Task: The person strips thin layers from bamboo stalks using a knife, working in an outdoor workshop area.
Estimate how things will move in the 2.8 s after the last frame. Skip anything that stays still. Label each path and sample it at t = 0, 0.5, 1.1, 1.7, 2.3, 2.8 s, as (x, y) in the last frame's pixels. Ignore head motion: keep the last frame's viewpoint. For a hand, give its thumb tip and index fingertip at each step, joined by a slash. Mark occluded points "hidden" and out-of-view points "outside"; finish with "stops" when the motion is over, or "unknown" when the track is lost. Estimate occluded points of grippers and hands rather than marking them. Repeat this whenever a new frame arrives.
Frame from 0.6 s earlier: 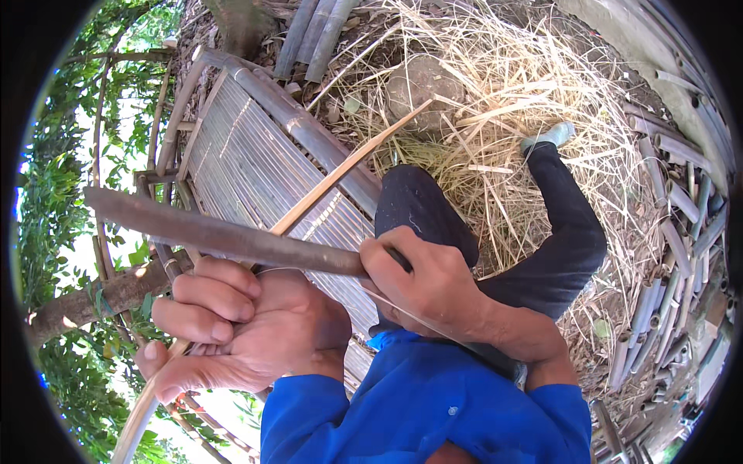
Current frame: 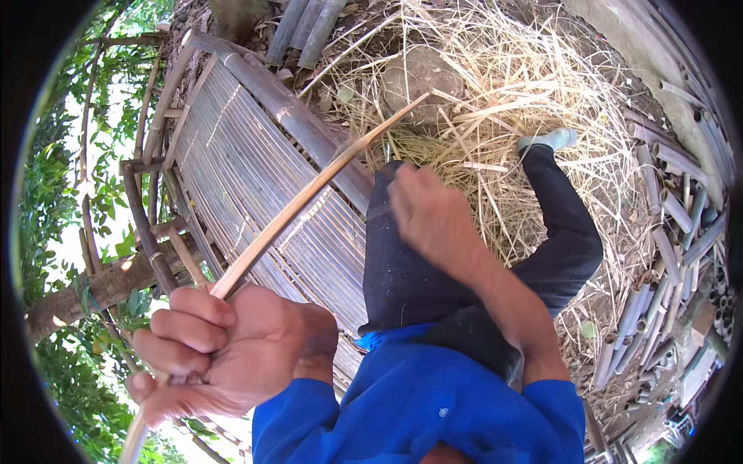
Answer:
long thin bamboo strip: (279, 224) (280, 196) (255, 201) (276, 253) (287, 224) (297, 202)
long-bladed machete knife: (294, 183) (320, 148) (432, 109) (276, 213) (300, 188) (394, 116)
left hand: (153, 433)/(150, 381) (124, 391)/(135, 355) (111, 373)/(114, 348) (203, 455)/(184, 402) (183, 442)/(175, 390) (158, 422)/(165, 379)
right hand: (391, 207)/(392, 201) (400, 178)/(406, 169) (451, 155)/(458, 151) (367, 265)/(375, 257) (389, 206)/(392, 201) (424, 149)/(427, 147)

